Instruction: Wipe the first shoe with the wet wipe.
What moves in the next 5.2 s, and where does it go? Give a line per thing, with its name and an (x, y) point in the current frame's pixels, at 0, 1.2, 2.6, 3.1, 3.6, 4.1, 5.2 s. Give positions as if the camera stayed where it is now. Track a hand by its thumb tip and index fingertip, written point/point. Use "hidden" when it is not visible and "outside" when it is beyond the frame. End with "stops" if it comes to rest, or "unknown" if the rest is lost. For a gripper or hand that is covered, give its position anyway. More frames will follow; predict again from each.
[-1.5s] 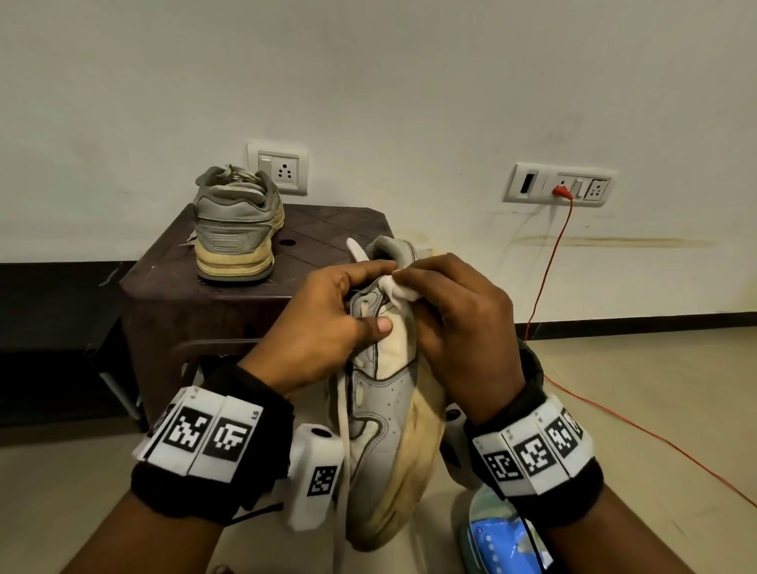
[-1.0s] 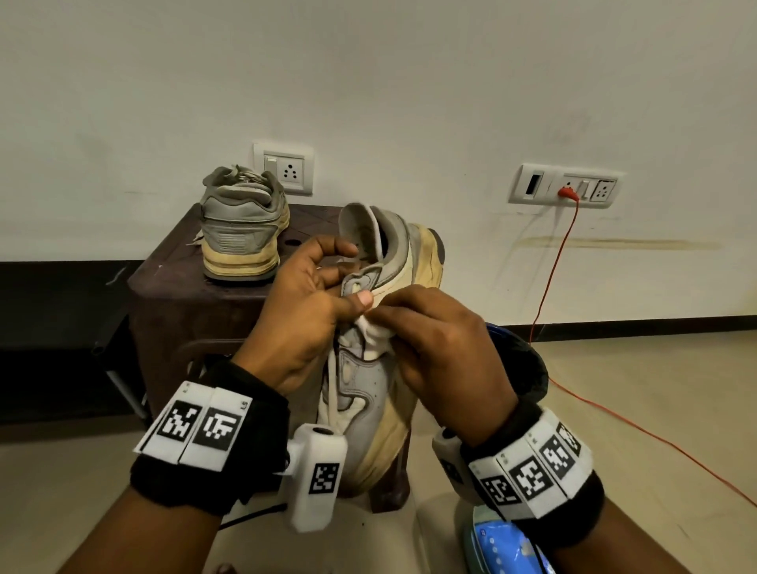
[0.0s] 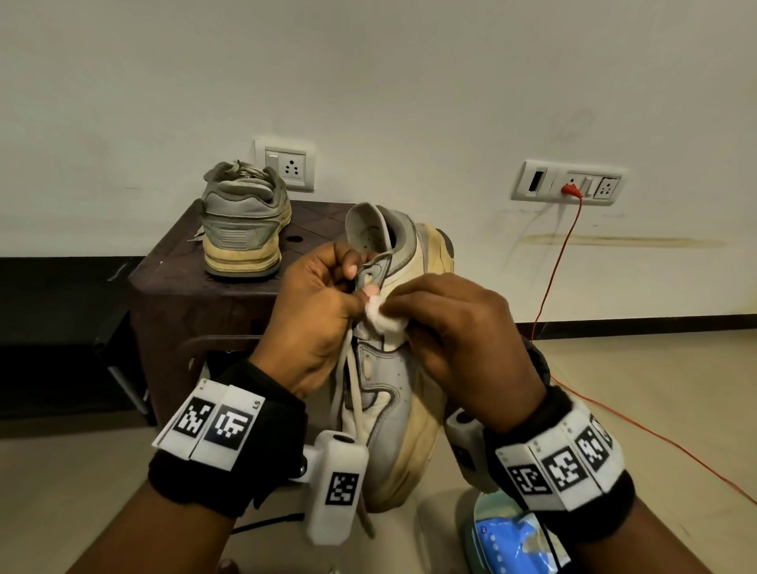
grey and cream sneaker: (393, 357) (390, 345) (353, 305) (355, 303) (373, 297) (374, 290) (375, 300)
white wet wipe: (382, 316) (426, 290) (375, 295) (386, 330) (408, 321) (400, 307) (389, 338)
left hand: (373, 299)/(361, 282) (357, 291)/(336, 287) (330, 248)/(315, 243) (333, 242)/(330, 218) (353, 236)/(346, 217) (364, 294)/(358, 229) (389, 269)/(373, 228)
right hand: (396, 315)/(386, 303) (437, 289)/(424, 280) (383, 298)/(370, 285) (395, 332)/(378, 320) (413, 312)/(398, 308) (398, 312)/(392, 300) (403, 334)/(381, 322)

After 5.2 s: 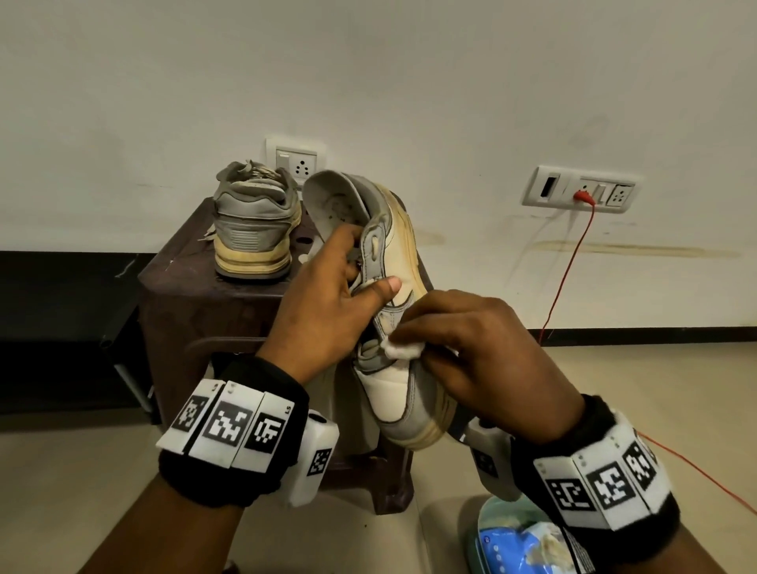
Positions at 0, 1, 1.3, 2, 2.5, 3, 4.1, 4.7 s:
grey and cream sneaker: (388, 308) (378, 305) (367, 288) (371, 288) (384, 294) (385, 294) (409, 304) (403, 299)
white wet wipe: (401, 348) (412, 319) (416, 323) (430, 312) (429, 297) (431, 303) (455, 308) (469, 301)
left hand: (403, 277)/(387, 235) (365, 272)/(357, 224) (345, 256)/(336, 212) (349, 248)/(331, 215) (374, 298)/(379, 257) (385, 289)/(380, 249) (395, 279)/(407, 254) (391, 269)/(391, 240)
right hand: (415, 344)/(394, 331) (421, 320)/(404, 305) (423, 326)/(410, 309) (441, 316)/(423, 300) (436, 297)/(423, 286) (439, 305)/(421, 292) (467, 306)/(445, 293) (481, 304)/(459, 289)

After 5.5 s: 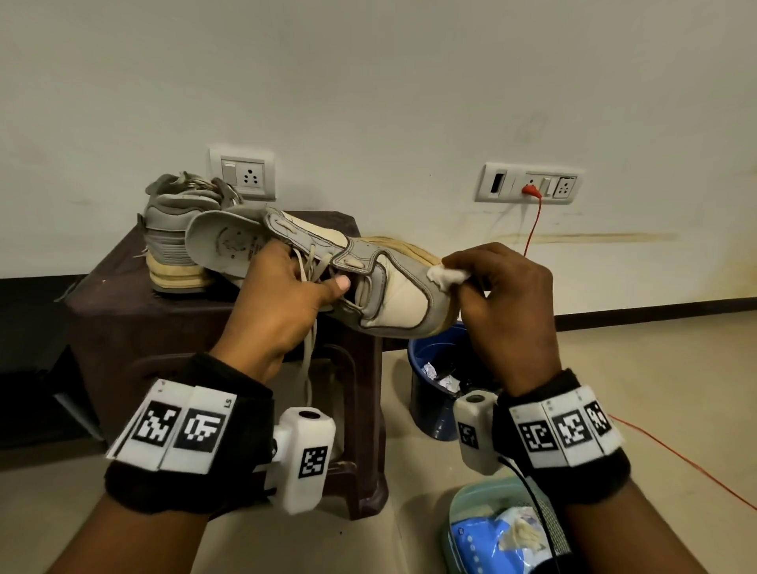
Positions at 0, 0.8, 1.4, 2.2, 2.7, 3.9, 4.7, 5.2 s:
grey and cream sneaker: (336, 267) (343, 259) (339, 251) (336, 249) (371, 288) (326, 326) (335, 339) (343, 355)
white wet wipe: (446, 277) (449, 274) (454, 274) (471, 246) (493, 244) (371, 301) (376, 291) (388, 308)
left hand: (345, 277)/(338, 244) (385, 295)/(372, 273) (377, 269)/(364, 259) (390, 259)/(374, 250) (403, 242)/(387, 258) (337, 314)/(320, 279) (353, 312)/(341, 303) (345, 305)/(348, 327)
right hand: (459, 278)/(443, 262) (458, 275)/(447, 259) (463, 278)/(458, 260) (482, 253)/(483, 241) (505, 257)/(507, 237) (374, 312)/(372, 294) (384, 296)/(376, 278) (394, 317)/(386, 300)

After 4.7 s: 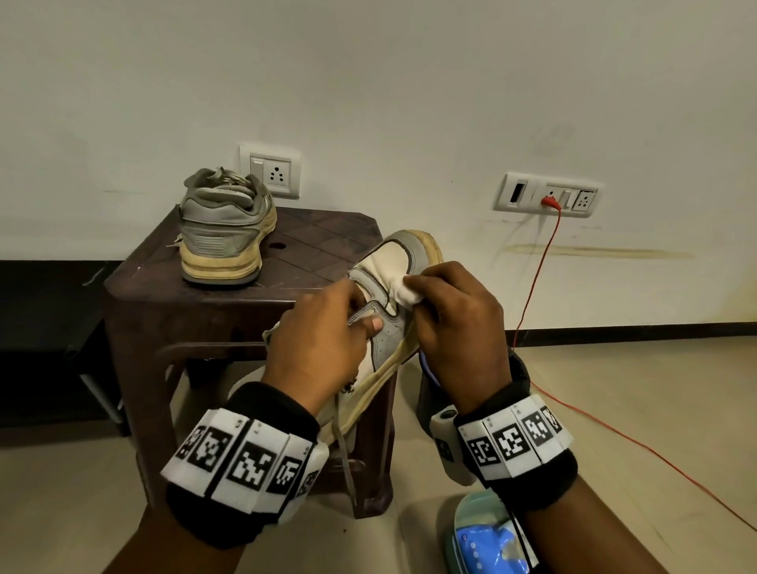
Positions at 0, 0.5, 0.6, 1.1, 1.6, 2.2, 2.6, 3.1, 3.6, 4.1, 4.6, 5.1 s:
grey and cream sneaker: (364, 337) (371, 353) (367, 350) (360, 345) (368, 359) (360, 330) (360, 330) (336, 328) (331, 321) (334, 309) (346, 306) (309, 268)
white wet wipe: (406, 292) (417, 310) (405, 331) (401, 319) (390, 309) (366, 322) (368, 307) (355, 362) (383, 356) (382, 327) (396, 322) (416, 346)
left hand: (383, 312)/(371, 303) (375, 304)/(377, 326) (367, 307)/(374, 318) (344, 303)/(363, 303) (363, 329)/(383, 313) (368, 355)/(389, 318) (350, 365)/(381, 301) (324, 300)/(346, 283) (311, 287)/(333, 271) (292, 268)/(318, 250) (302, 265)/(328, 248) (265, 242)/(291, 224)
right hand: (413, 298)/(407, 280) (422, 319)/(416, 302) (413, 334)/(404, 319) (408, 321)/(398, 306) (397, 316)/(392, 299) (376, 325)/(364, 313) (377, 318)/(369, 303) (361, 358)/(346, 349) (389, 349)/(374, 342) (384, 329)/(375, 320) (395, 326)/(386, 311) (425, 346)/(412, 330)

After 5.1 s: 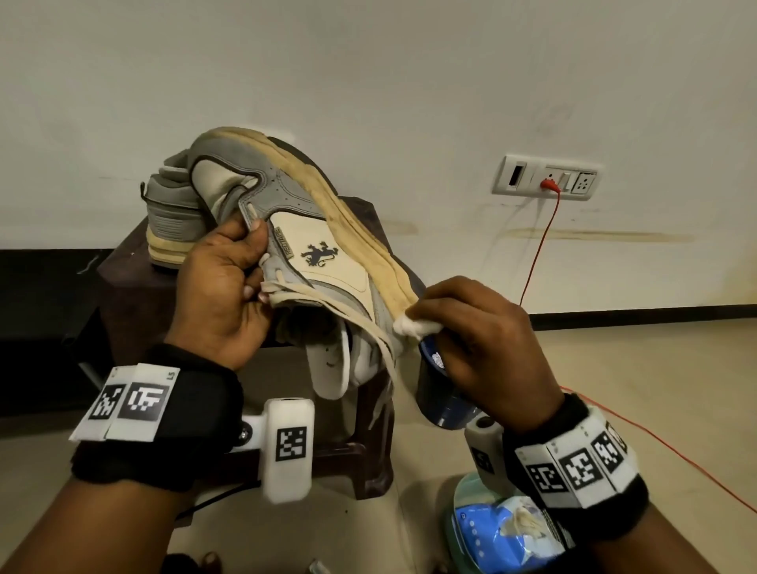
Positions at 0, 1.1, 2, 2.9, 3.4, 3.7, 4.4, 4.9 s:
grey and cream sneaker: (305, 249) (312, 258) (332, 336) (298, 365) (286, 363) (257, 346) (293, 337) (310, 320)
white wet wipe: (414, 327) (401, 339) (403, 318) (390, 321) (396, 323) (385, 346) (395, 319) (366, 307)
left hand: (260, 223)/(286, 203) (266, 225)/(286, 201) (395, 341)/(387, 329) (372, 375)/(375, 361) (350, 366)/(358, 354) (319, 349)/(342, 331) (336, 342)/(340, 329) (349, 313)/(358, 288)
right hand: (424, 326)/(410, 311) (403, 342)/(394, 328) (412, 319)/(402, 300) (395, 327)/(385, 315) (400, 334)/(386, 316) (395, 354)/(378, 337) (400, 323)/(382, 290) (363, 313)/(342, 267)

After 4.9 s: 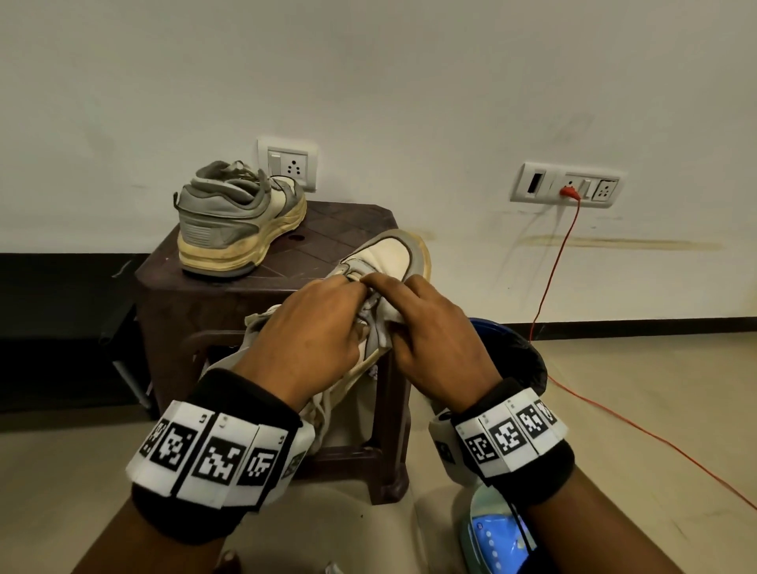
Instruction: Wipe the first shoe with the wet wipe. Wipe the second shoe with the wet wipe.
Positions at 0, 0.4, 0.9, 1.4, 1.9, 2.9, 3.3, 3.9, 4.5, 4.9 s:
grey and cream sneaker: (343, 325) (346, 328) (325, 319) (347, 203) (348, 205) (285, 180) stops
grey and cream sneaker: (238, 220) (238, 220) (238, 220) (238, 220) (238, 220) (238, 220) (233, 218) (224, 292) (218, 296) (207, 297)
white wet wipe: (388, 314) (397, 282) (408, 244) (418, 211) (392, 192) (328, 225) (327, 235) (269, 280) (222, 299) (235, 277)
left hand: (371, 319)/(380, 295) (347, 332)/(397, 296) (303, 309)/(282, 333) (325, 203)/(309, 234) (326, 180)/(307, 194) (168, 184)/(169, 202) (210, 200)/(208, 223) (162, 336)/(169, 341) (167, 338)/(162, 381) (184, 302)/(205, 273)
right hand: (386, 319)/(365, 274) (380, 309)/(370, 280) (391, 281)/(374, 249) (402, 218)/(390, 211) (383, 199)/(371, 204) (328, 215)/(327, 193) (327, 219)/(326, 197) (267, 280)/(256, 258) (227, 298)/(216, 280) (234, 276)/(224, 252)

